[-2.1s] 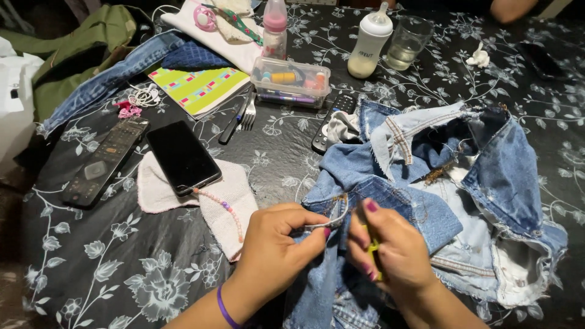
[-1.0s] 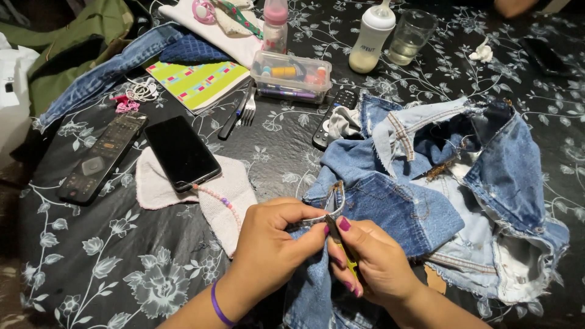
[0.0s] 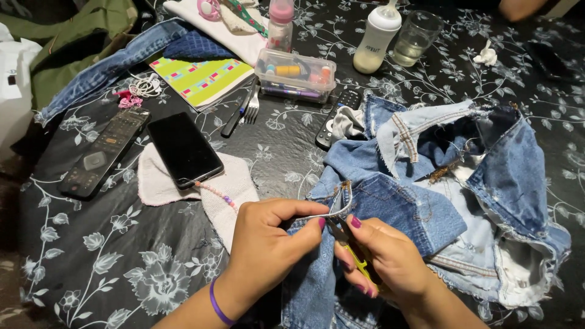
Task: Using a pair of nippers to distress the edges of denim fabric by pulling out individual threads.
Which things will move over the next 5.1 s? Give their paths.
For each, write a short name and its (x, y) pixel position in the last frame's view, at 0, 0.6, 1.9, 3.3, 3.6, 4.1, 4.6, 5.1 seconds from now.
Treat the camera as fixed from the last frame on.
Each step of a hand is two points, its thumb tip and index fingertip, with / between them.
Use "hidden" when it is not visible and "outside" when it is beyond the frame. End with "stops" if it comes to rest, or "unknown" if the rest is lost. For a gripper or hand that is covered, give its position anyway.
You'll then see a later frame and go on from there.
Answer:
left hand: (320, 220)/(326, 213) (328, 225)/(330, 224) (324, 226)/(326, 224) (322, 222)/(329, 214) (325, 224)/(333, 218) (319, 223)/(325, 217) (321, 224)/(327, 218) (324, 226)/(330, 225)

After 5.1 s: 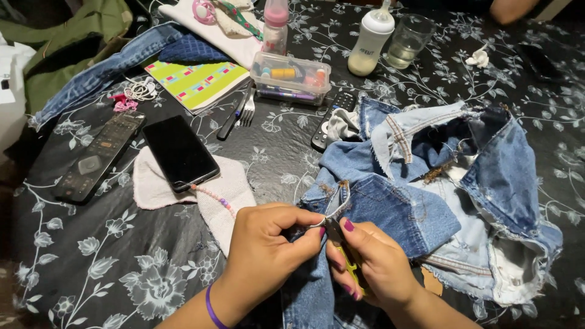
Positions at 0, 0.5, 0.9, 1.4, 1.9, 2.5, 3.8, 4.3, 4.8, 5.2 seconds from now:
yellow-handled thread nippers: (346, 254) (393, 219) (379, 219) (365, 266) (368, 296) (367, 238) (369, 223) (369, 227) (365, 221) (363, 220)
cut-up blue denim jeans: (404, 213) (415, 208) (428, 217) (429, 218) (434, 219) (437, 216) (424, 216) (424, 216) (419, 214) (420, 213)
left hand: (319, 227)/(326, 226) (321, 229)/(321, 220) (329, 262)/(325, 257) (326, 270)/(326, 260) (332, 268)/(333, 250) (327, 248)/(333, 246) (335, 241)/(331, 239) (324, 230)/(298, 245) (337, 250)/(338, 224) (338, 248)/(316, 243)
right hand: (343, 218)/(339, 267) (361, 220)/(381, 233) (349, 214)/(354, 220) (355, 263)/(335, 243) (359, 292)/(348, 252) (372, 230)/(361, 223) (345, 224)/(337, 231) (346, 242)/(345, 247) (348, 235)/(345, 239) (346, 235)/(343, 239)

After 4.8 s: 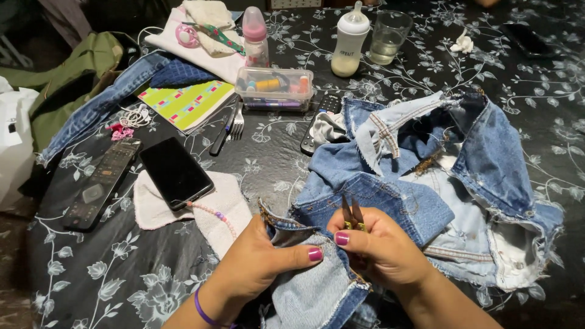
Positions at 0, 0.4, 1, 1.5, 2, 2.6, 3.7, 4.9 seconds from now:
yellow-handled thread nippers: (353, 220) (351, 219) (355, 218) (343, 215) (372, 222) (339, 251) (337, 251) (333, 251)
cut-up blue denim jeans: (401, 208) (403, 207) (401, 209) (404, 208) (413, 203) (406, 202) stops
left hand: (322, 252)/(323, 226) (323, 250)/(303, 246) (318, 242)/(308, 251) (323, 243)/(326, 213) (320, 245)/(324, 239) (324, 245)/(314, 250) (324, 244)/(321, 246) (322, 246)/(317, 250)
right hand: (337, 236)/(336, 239) (336, 236)/(335, 240) (329, 227)/(328, 233) (327, 232)/(319, 233) (358, 213)/(337, 228) (344, 246)/(356, 269) (342, 246)/(355, 268) (335, 244)/(349, 266)

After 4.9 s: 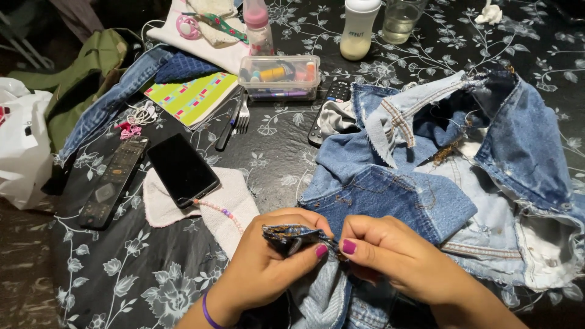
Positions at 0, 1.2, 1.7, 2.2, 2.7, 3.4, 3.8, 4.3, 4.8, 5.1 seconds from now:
yellow-handled thread nippers: (340, 250) hidden hidden hidden hidden hidden hidden (359, 239) (356, 221) (353, 217)
left hand: (325, 248)/(321, 251) (325, 243)/(324, 246) (326, 244)/(330, 236) (328, 247)/(330, 244) (326, 244)/(332, 233) (327, 247)/(326, 240) (330, 249)/(329, 242) (333, 250)/(327, 247) (331, 247)/(323, 254) (333, 248)/(328, 246)
right hand: (341, 244)/(357, 266) (337, 240)/(354, 259) (340, 239)/(353, 257) (337, 241)/(356, 260) (337, 237)/(353, 254) (337, 242)/(353, 260) (336, 241)/(355, 260) (329, 247)/(330, 236) (336, 234)/(337, 238) (337, 232)/(338, 234)

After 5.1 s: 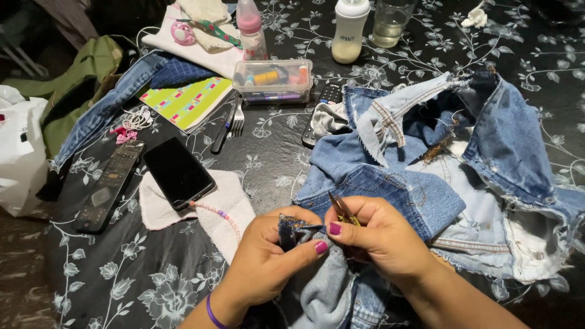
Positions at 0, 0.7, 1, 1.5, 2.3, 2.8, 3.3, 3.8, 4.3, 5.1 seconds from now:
yellow-handled thread nippers: (346, 214) (339, 232) (335, 242) (331, 244) (332, 243) (329, 244) (330, 240) stops
left hand: (325, 244)/(321, 242) (314, 235)/(317, 231) (318, 240)/(319, 241) stops
right hand: (329, 229)/(331, 231) (353, 234)/(351, 273) (341, 239)/(349, 275) (336, 241)/(351, 275) (336, 242)/(350, 276) (331, 242)/(363, 267) (333, 237)/(348, 271) (330, 239)/(346, 273) (332, 232)/(351, 265) (332, 234)/(359, 263)

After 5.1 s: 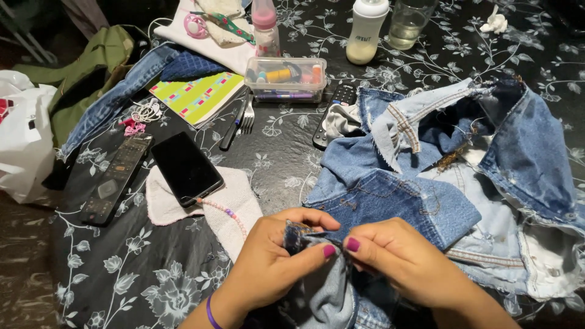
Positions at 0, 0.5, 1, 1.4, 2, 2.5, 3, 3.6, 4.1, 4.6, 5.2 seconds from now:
yellow-handled thread nippers: (344, 246) (376, 235) (369, 222) (371, 227) (341, 244) (340, 244) (344, 244) (340, 243) (340, 242) (340, 242) (366, 248)
left hand: (332, 248)/(332, 246) (338, 249)/(332, 257) (339, 254)/(335, 256) (327, 241)/(312, 250) (328, 241)/(310, 254) (334, 247)/(321, 252) (330, 245)/(308, 258) (334, 249)/(322, 257) (331, 245)/(317, 257) (336, 248)/(323, 254) (320, 237)/(309, 255)
right hand: (345, 240)/(371, 272) (341, 241)/(337, 247) (341, 234)/(340, 237) (374, 215)/(348, 224) (345, 243)/(352, 260) (345, 244)/(355, 263) (349, 243)/(355, 262) (346, 244)/(354, 263) (346, 242)/(354, 263) (345, 243)/(357, 262) (334, 246)/(333, 232)

